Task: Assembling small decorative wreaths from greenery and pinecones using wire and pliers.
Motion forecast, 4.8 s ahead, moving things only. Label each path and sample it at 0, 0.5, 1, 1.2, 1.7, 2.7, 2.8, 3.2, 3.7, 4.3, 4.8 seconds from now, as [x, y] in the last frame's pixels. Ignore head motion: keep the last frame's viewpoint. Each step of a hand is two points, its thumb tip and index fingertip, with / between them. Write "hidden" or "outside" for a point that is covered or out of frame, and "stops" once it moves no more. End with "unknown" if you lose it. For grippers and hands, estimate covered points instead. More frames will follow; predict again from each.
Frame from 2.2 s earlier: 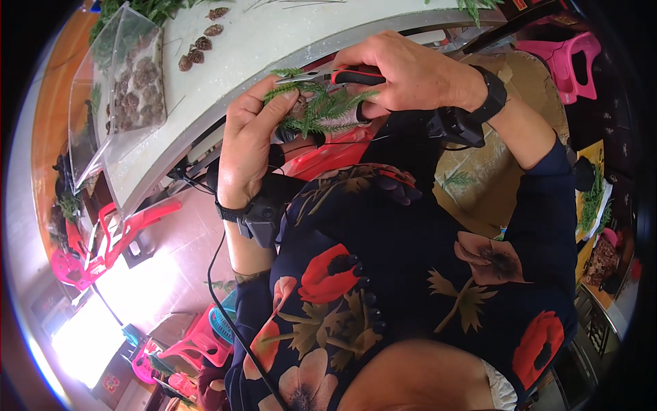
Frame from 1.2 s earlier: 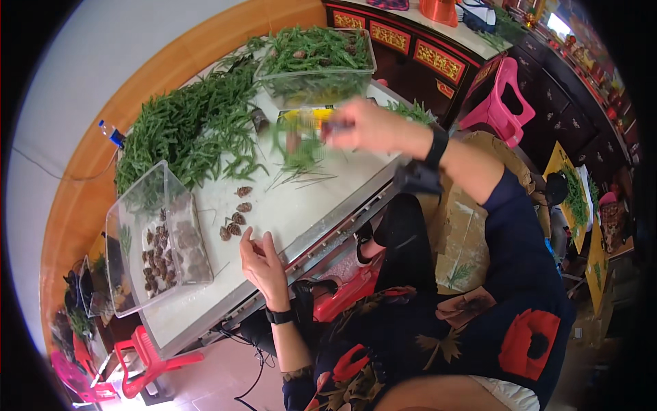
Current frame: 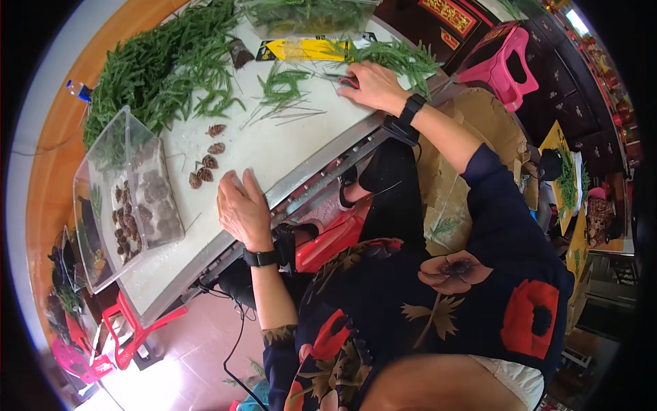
small brown pinecone: [209, 161] [209, 161] [209, 161] [209, 161] [209, 161] [200, 155] [210, 155] [232, 189] [224, 202] [229, 205] [242, 203]
thin piece of wire: hidden hidden hidden hidden hidden [293, 108] [296, 107] [241, 193] [233, 199] [236, 198] [243, 195]
left hand: [246, 172]/[232, 176] [246, 174]/[234, 178] [245, 172]/[232, 176] [243, 172]/[232, 177] [241, 174]/[230, 178] [206, 157]/[192, 152] [217, 160]/[202, 154] [241, 191]/[218, 182] [237, 203]/[212, 195] [237, 208]/[217, 198] [247, 206]/[228, 193]
right hand: [342, 89]/[350, 73] [313, 105]/[313, 93] [307, 110]/[303, 108] [311, 103]/[310, 103] [300, 92]/[303, 92] [311, 108]/[306, 105] [313, 108]/[309, 105] [267, 180]/[259, 176] [257, 193]/[249, 189] [257, 192]/[251, 188] [258, 191]/[255, 188]

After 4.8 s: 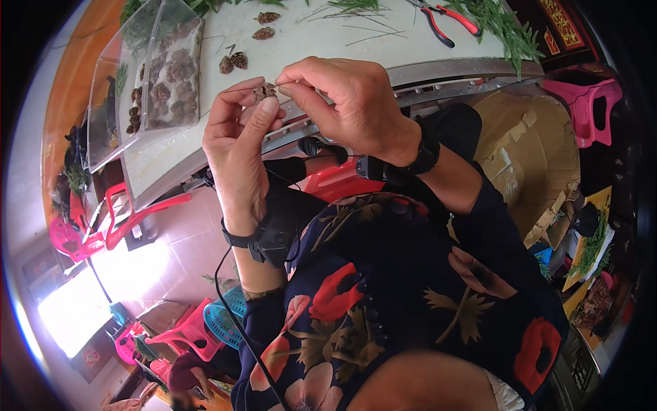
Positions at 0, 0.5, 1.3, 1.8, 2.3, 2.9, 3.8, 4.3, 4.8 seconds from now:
small brown pinecone: [265, 94] [266, 101] [279, 107] [306, 124] [324, 129] [316, 131] [306, 132] [309, 127] [315, 117]
thin piece of wire: [273, 86] [268, 96] [270, 105] [287, 116] [302, 103] [307, 95] [309, 117] [309, 113] [315, 108]
left hand: [273, 101]/[257, 81] [235, 99]/[256, 81] [246, 105]/[272, 85] [278, 112]/[300, 99] [313, 116]/[331, 114] [307, 109]/[324, 113] [300, 121]/[318, 120] [299, 119]/[315, 122] [304, 113]/[316, 120]
right hand: [293, 87]/[290, 82] [300, 97]/[299, 92] [304, 90]/[302, 87] [324, 96]/[323, 87] [311, 107]/[308, 106] [316, 101]/[310, 109] [327, 112]/[314, 111] [325, 108]/[314, 105] [327, 105]/[318, 100]

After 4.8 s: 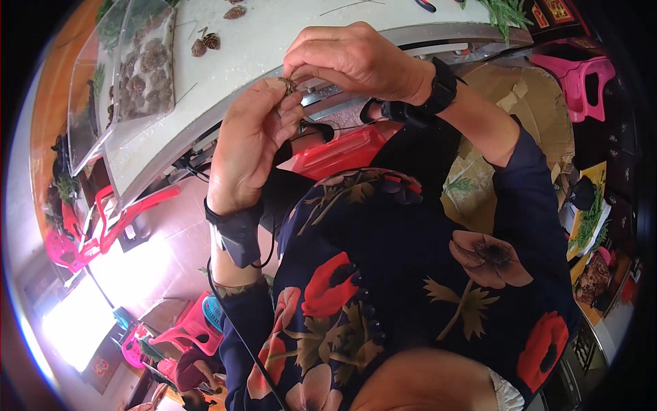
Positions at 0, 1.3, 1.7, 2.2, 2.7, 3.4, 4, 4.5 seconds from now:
small brown pinecone: [287, 86] [288, 78] [300, 71] [294, 65] [367, 9] [372, 13] [368, 2] [307, 39]
green sprig ring: hidden hidden hidden outside outside outside outside [273, 3]
thin piece of wire: [288, 79] [302, 56] [304, 60] [304, 46] outside outside outside [303, 15]
left hand: [277, 85]/[290, 91] [300, 75]/[295, 72] [296, 69]/[308, 77] [305, 62]/[301, 62] outside/[287, 1] outside outside [245, 30]/[246, 10]
right hand: [302, 75]/[291, 70] [324, 63]/[311, 47] [321, 63]/[301, 48] [314, 48]/[314, 45] outside/[365, 1] [379, 2]/[375, 4] outside [305, 16]/[296, 19]

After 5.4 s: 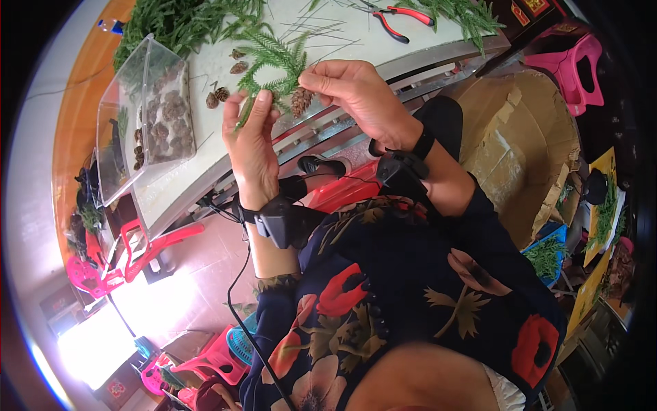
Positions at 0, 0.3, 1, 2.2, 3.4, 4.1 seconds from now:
small brown pinecone: [301, 101] [306, 92] [316, 98] [314, 111] [279, 110] [297, 119]
green sprig ring: [271, 72] [270, 84] [290, 82] [294, 95] [283, 95] [282, 102]
left hand: [257, 94]/[246, 88] [248, 94]/[231, 85] [249, 100]/[257, 92] [264, 98]/[258, 90] [261, 103]/[258, 93] [272, 102]/[276, 100]
right hand: [306, 79]/[296, 86] [310, 75]/[304, 80] [323, 71]/[305, 81] [317, 109]/[315, 104] [322, 107]/[322, 106] [295, 102]/[297, 98]

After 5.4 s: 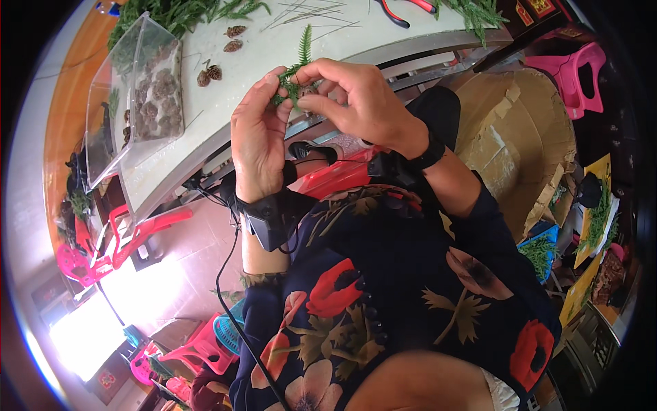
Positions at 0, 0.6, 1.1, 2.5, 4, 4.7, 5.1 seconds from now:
green sprig ring: [293, 82] [303, 87] [311, 86] [274, 131] [312, 140] [311, 166] [305, 144]
thin piece of wire: hidden [298, 69] [299, 73] [253, 103] [301, 114] [304, 128] [309, 115]
left hand: [264, 79]/[277, 70] [283, 85]/[297, 76] [298, 87]/[304, 80] [253, 124]/[265, 113] [303, 126]/[313, 122] [295, 136]/[309, 134] [294, 126]/[305, 122]
right hand: [305, 96]/[308, 83] [308, 102]/[317, 84] [318, 103]/[318, 94] [255, 104]/[264, 104] [302, 117]/[310, 109] [311, 107]/[301, 103] [306, 113]/[302, 102]

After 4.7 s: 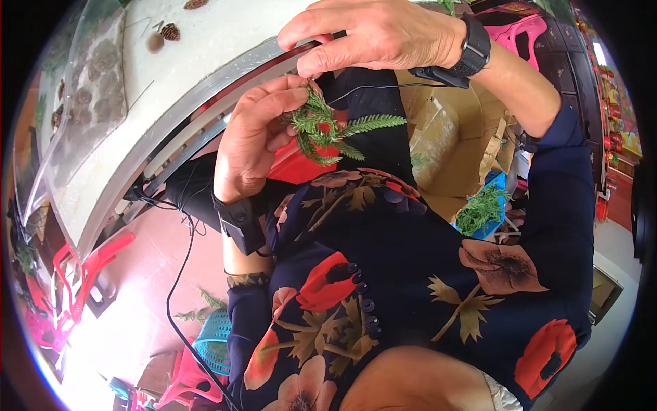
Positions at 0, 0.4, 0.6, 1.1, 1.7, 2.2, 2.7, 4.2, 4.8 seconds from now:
green sprig ring: [319, 127] [300, 106] [316, 115] [301, 101] [298, 90] [310, 101] [313, 114] [268, 85] [289, 74]
thin piece of wire: [311, 81] [306, 70] [307, 71] [297, 65] [298, 66] [304, 68] [292, 73] [231, 51] [256, 40]
left hand: [297, 92]/[313, 90] [288, 83]/[297, 80] [288, 84]/[302, 83] [291, 83]/[296, 77] [288, 77]/[291, 72] [298, 82]/[310, 77] [286, 85]/[300, 83] [230, 65]/[235, 61] [251, 56]/[257, 51]
right hand: [323, 56]/[312, 50] [316, 62]/[307, 52] [323, 55]/[308, 42] [308, 49]/[300, 40] [316, 57]/[318, 53] [311, 65]/[306, 48] [320, 37]/[308, 34] [499, 264]/[498, 253] [412, 293]/[451, 257]

